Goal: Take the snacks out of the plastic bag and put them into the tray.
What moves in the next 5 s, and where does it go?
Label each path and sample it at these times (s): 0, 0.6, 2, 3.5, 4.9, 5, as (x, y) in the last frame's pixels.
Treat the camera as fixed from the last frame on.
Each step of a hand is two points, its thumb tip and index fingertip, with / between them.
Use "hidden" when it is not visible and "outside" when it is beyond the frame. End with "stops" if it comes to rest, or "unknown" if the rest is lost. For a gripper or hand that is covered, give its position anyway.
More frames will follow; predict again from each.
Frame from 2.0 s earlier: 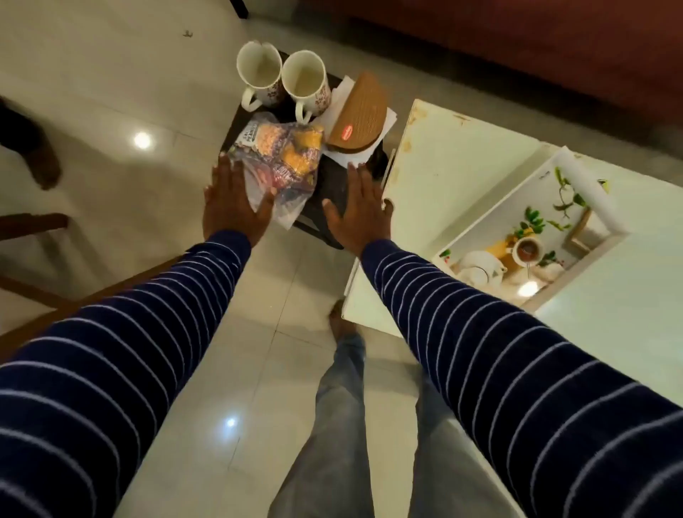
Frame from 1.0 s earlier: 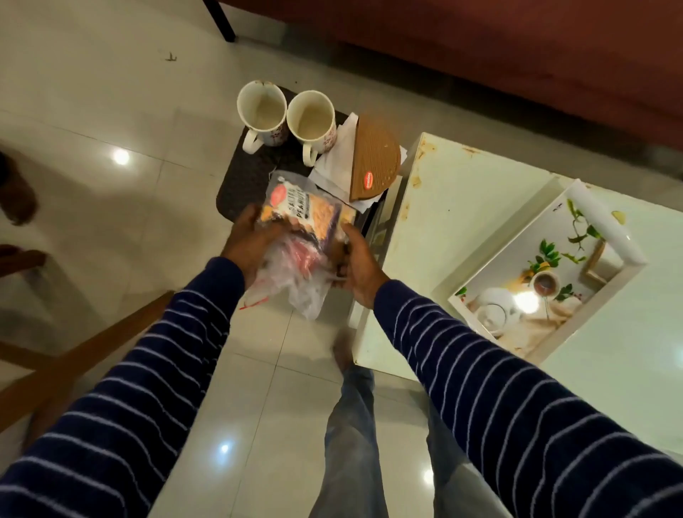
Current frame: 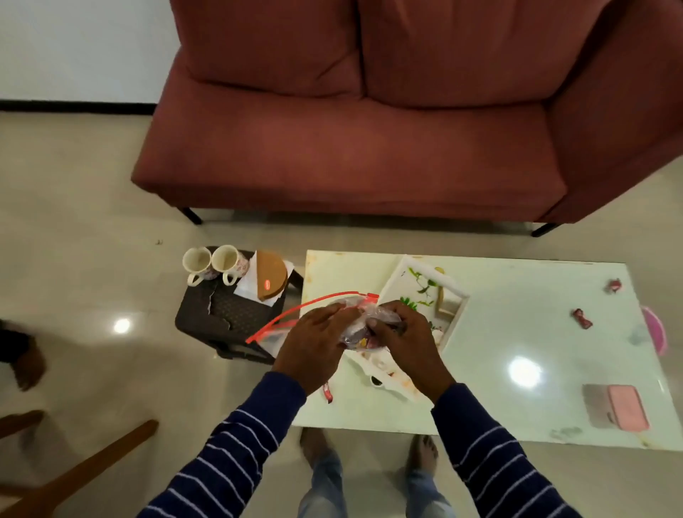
clear plastic bag with red zip: (336, 323) (520, 339) (573, 441) (581, 399) (412, 402) (406, 399)
left hand: (347, 345)/(357, 308) (459, 302)/(471, 307) (482, 341)/(477, 340) (514, 407)/(499, 345) (398, 435)/(392, 395) (395, 427)/(386, 391)
right hand: (371, 322)/(371, 319) (558, 364)/(561, 352) (571, 357)/(546, 357) (491, 390)/(484, 392) (385, 315)/(381, 314) (378, 320)/(374, 319)

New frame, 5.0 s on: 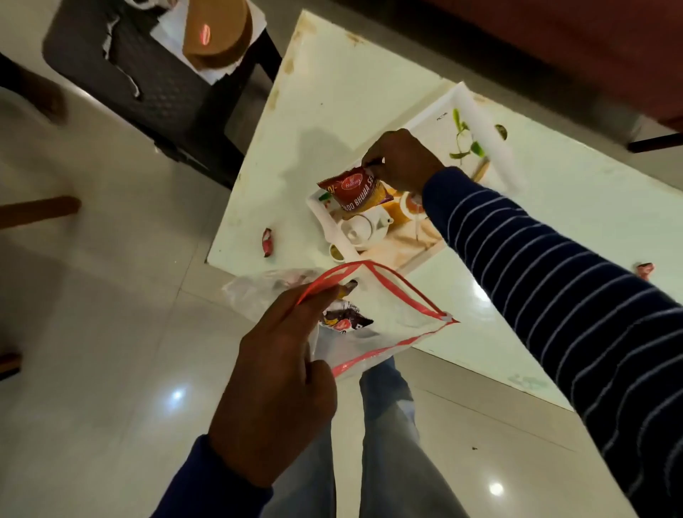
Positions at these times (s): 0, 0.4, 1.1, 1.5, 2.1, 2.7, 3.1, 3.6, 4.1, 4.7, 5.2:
clear plastic bag with red zip: (357, 316) (353, 288) (369, 280) (363, 290) (342, 267) (340, 279) (325, 267) (336, 271) (311, 268) (329, 294) (334, 292)
red and yellow snack packet: (355, 190) (347, 193) (342, 180) stops
salted peanuts packet: (345, 318) (337, 298) hidden hidden (478, 165) (365, 220) (364, 207) stops
red and yellow snack packet: (347, 294) (330, 272) hidden hidden (313, 265) (317, 269) (307, 267) (308, 281) (310, 296) (392, 241) (379, 237)
left hand: (320, 347)/(330, 286) (317, 329)/(320, 258) (339, 325)/(328, 253) (331, 314)/(323, 246) (287, 300)/(303, 245) (295, 316)/(305, 275) (296, 300)/(304, 255) (310, 309)/(313, 259) (270, 300)/(274, 241) (269, 327)/(294, 291) (281, 317)/(296, 281)
right hand: (372, 168)/(368, 165) (362, 157)/(361, 140) (329, 282)/(328, 275) (332, 292)/(325, 288) (463, 176)/(451, 137) (364, 209)/(344, 201) (331, 256)/(308, 249) (320, 262)/(309, 264) (362, 293)/(353, 295) (411, 236)/(417, 243) (403, 220)/(412, 208)

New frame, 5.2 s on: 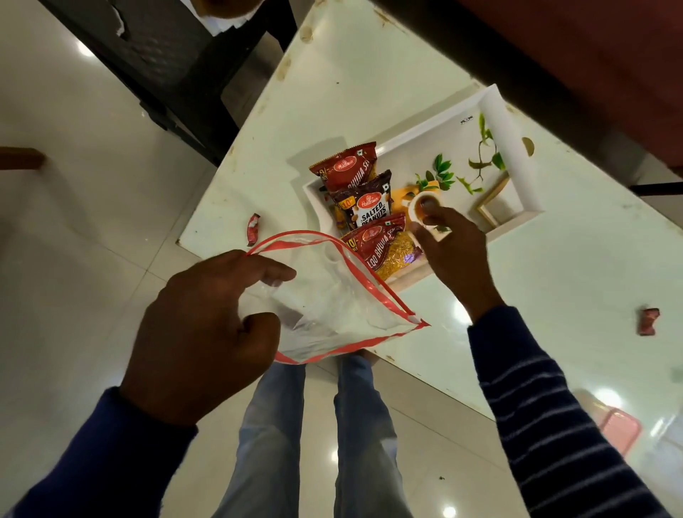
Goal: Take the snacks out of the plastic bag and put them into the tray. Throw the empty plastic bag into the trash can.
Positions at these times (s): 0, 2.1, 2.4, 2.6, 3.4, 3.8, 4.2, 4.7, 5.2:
clear plastic bag with red zip: (331, 299) outside outside outside outside outside outside (641, 347) (641, 347)

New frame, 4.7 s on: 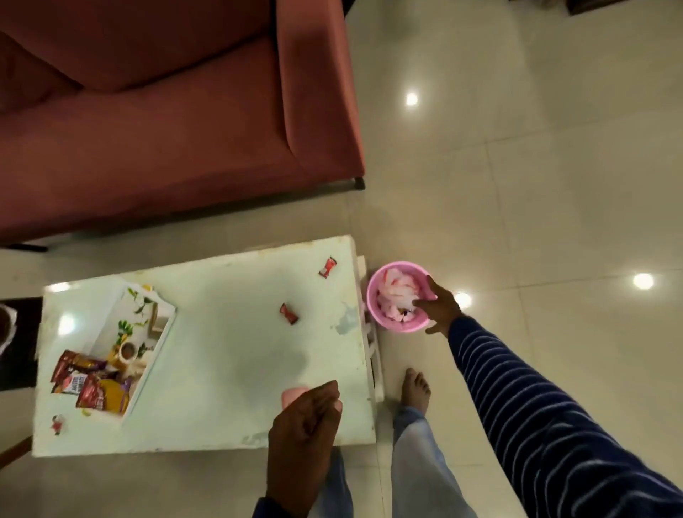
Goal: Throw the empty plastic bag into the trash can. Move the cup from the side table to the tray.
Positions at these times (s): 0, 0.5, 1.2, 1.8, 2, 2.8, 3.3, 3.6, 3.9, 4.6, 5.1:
left hand: (337, 408)/(337, 389) (300, 447)/(303, 426) outside outside outside outside outside outside outside outside outside
right hand: (415, 306)/(423, 285) (419, 328)/(413, 332) outside/(150, 514) outside outside outside outside outside outside outside outside

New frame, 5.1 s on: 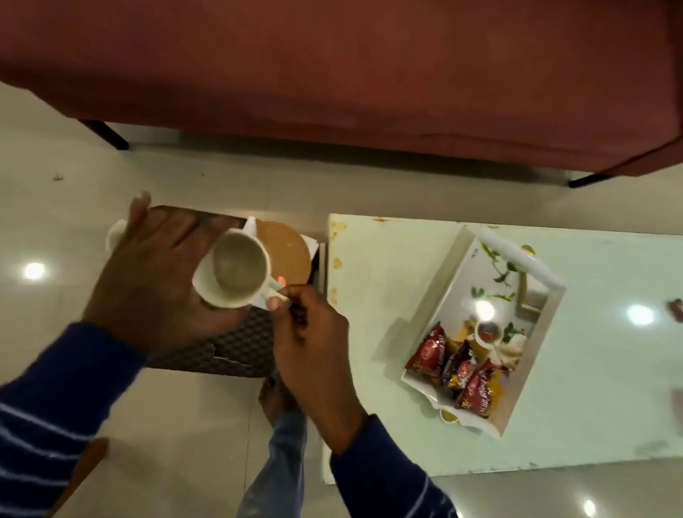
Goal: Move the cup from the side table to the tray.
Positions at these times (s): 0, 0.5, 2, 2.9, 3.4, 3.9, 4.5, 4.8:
white mug with red floral pattern: (233, 268) (485, 318) (497, 263) stops
white mug with red floral pattern: (117, 236) (117, 236) (117, 236) (117, 236) (153, 249) (256, 283) (551, 334) (552, 301)
left hand: (246, 307)/(227, 227) (518, 359)/(487, 291) (504, 308)/(482, 275) (95, 275)/(130, 192) (150, 273)/(169, 218) (303, 323)/(261, 268) (573, 361)/(547, 311) (587, 318)/(547, 291)
right hand: (275, 299)/(270, 298) (543, 329)/(550, 326) (551, 266)/(555, 248) (142, 294)/(153, 271) (127, 281)/(128, 293) (306, 295)/(304, 290) (599, 325)/(590, 317) (585, 283)/(576, 267)

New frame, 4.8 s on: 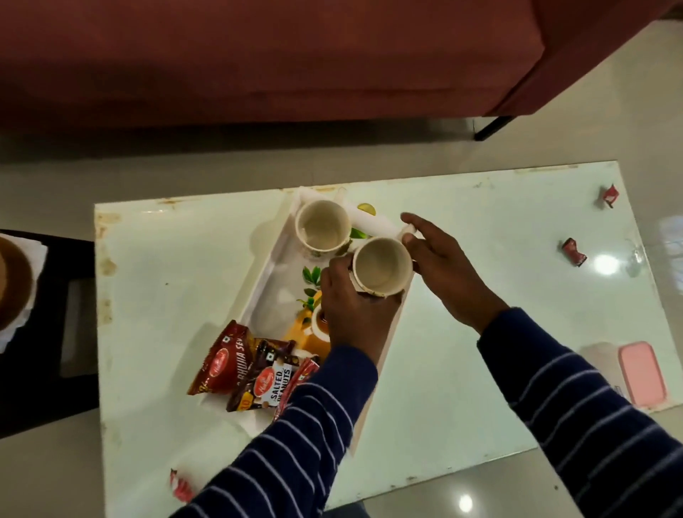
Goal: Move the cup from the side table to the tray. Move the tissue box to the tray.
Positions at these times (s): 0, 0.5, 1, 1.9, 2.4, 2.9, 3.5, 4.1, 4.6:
white mug with red floral pattern: (381, 267) (386, 255) (393, 259) stops
brown semicircular tissue holder: (13, 283) (13, 283) (13, 283) outside outside (67, 322) (325, 313) (333, 312) (326, 308)
left hand: (410, 281)/(359, 255) (415, 266)/(366, 252) (313, 339)/(291, 311) outside outside (4, 362)/outside (286, 321)/(301, 284) (297, 319)/(312, 275) outside
right hand: (406, 236)/(399, 217) (402, 217)/(394, 203) (391, 242)/(407, 209) outside outside (65, 361)/(42, 283) (340, 343)/(348, 302) (354, 337)/(365, 301) (163, 361)/(175, 321)

